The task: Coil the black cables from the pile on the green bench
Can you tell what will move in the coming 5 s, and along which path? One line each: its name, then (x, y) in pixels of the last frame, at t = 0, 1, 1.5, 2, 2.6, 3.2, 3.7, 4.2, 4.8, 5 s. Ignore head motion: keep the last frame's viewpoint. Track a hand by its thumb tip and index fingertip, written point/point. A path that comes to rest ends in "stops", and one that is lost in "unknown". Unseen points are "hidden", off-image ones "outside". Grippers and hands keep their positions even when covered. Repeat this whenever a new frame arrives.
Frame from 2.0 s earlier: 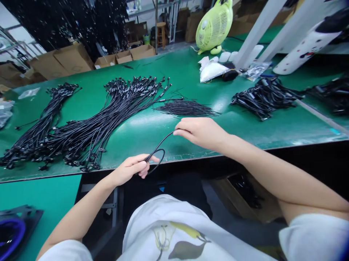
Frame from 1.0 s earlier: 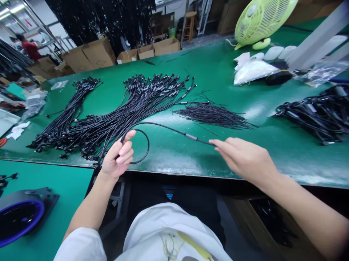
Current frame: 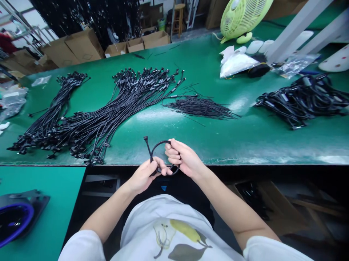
black cable: (162, 156) (160, 153) (157, 155) (163, 175) (168, 163) (162, 180) (154, 142) (153, 143) (166, 156) (171, 157)
left hand: (157, 159)/(161, 167) (168, 162)/(166, 169) (164, 165)/(161, 175) (168, 166)/(174, 178) (170, 166)/(169, 167) (173, 172)/(173, 177) (159, 141)/(158, 144) (158, 144)/(157, 148) (169, 158)/(169, 162) (172, 157)/(168, 167)
right hand: (169, 139)/(169, 149) (167, 137)/(158, 143) (167, 143)/(161, 143) (172, 171)/(176, 167) (178, 164)/(166, 164) (175, 167)/(178, 169) (162, 163)/(160, 153) (156, 168)/(153, 162) (168, 156)/(174, 153) (172, 157)/(175, 155)

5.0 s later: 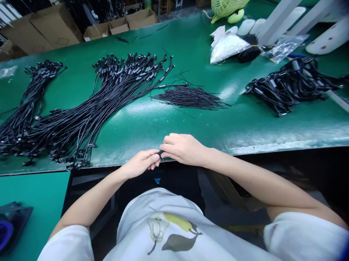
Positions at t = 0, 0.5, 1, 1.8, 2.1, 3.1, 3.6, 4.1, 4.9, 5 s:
black cable: (160, 154) (165, 154) (154, 137) (154, 142) (161, 140) (159, 164) (147, 138) (141, 163) (168, 138) (170, 137)
black twist tie: hidden hidden (211, 90) (227, 91) (175, 138) hidden hidden (142, 163) hidden hidden
left hand: (161, 155)/(158, 165) (166, 151)/(160, 160) (151, 141)/(153, 148) (155, 143)/(156, 149) (162, 145)/(165, 146) (156, 167)/(162, 169) (152, 148)/(156, 140) unknown
right hand: (161, 155)/(165, 151) (168, 152)/(170, 152) (208, 90)/(205, 91) (227, 89)/(223, 92) (180, 133)/(178, 136) (160, 167)/(170, 169) unknown

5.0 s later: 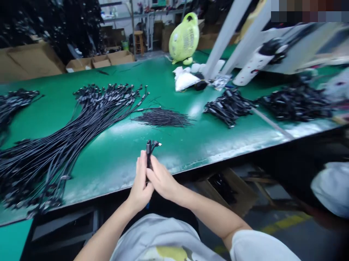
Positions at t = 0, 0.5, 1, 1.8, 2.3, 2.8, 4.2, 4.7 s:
black cable: (149, 156) (232, 105) hidden hidden hidden hidden hidden hidden
black cable: hidden hidden hidden (52, 163) (7, 197) (101, 210) (119, 199) (119, 186)
left hand: (155, 176)/(144, 151) (135, 168)/(140, 160) (61, 159)/(67, 157) (37, 229)/(49, 230) (21, 227)/(44, 206) (81, 237)/(96, 247) (113, 214)/(122, 221) (115, 191)/(125, 196)
right hand: (148, 168)/(142, 157) (226, 106)/(228, 104) (170, 122)/(161, 118) (32, 89)/(33, 91) unknown

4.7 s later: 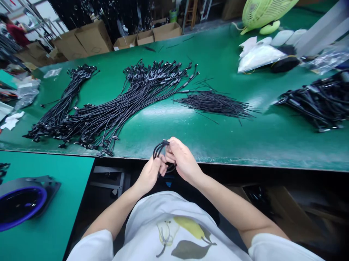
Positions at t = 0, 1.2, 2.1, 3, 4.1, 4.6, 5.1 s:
black cable: (163, 154) (168, 182) (170, 142) (172, 146) (170, 169) (168, 162) (165, 154)
black twist tie: hidden hidden (242, 114) (173, 149) hidden hidden (165, 152)
left hand: (159, 157)/(164, 165) (169, 184)/(168, 192) (167, 143)/(167, 152) (171, 149)/(174, 148) (171, 170)/(172, 172) unknown

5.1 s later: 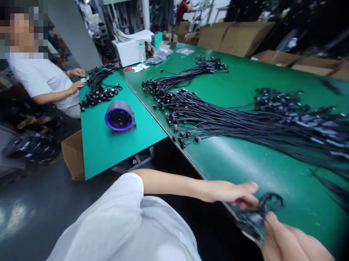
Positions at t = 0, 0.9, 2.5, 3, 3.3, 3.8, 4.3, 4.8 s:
black cable: (261, 215) (284, 230) hidden hidden hidden hidden hidden hidden
black cable: hidden hidden hidden hidden (247, 127) (248, 141) (241, 153) (242, 153)
left hand: (254, 191)/(267, 218) (279, 229)/(271, 222) (265, 189)/(272, 192) (195, 100)/(195, 99) (238, 131)/(235, 132) (215, 188)/(220, 179) (119, 107)/(115, 98) (122, 109)/(118, 101)
right hand: (259, 222)/(251, 215) (292, 242)/(291, 235) unknown

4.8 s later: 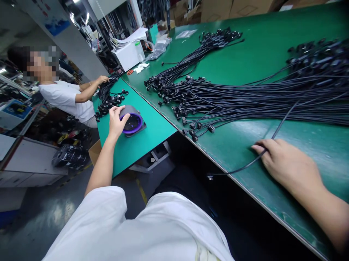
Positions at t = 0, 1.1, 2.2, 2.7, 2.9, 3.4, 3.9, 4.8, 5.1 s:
black cable: (274, 138) (316, 160) (316, 105) (273, 197) (251, 168) (252, 166) (295, 207) (315, 213) (304, 218)
left hand: (129, 113)/(124, 106) (247, 181)/(249, 191) (173, 115)/(176, 119) (268, 216)/(270, 232) (223, 159)/(232, 176) (235, 154)/(238, 165) (299, 186)/(293, 211) (286, 193)/(272, 210) (287, 216)/(264, 225)
right hand: (255, 147)/(256, 148) outside unknown

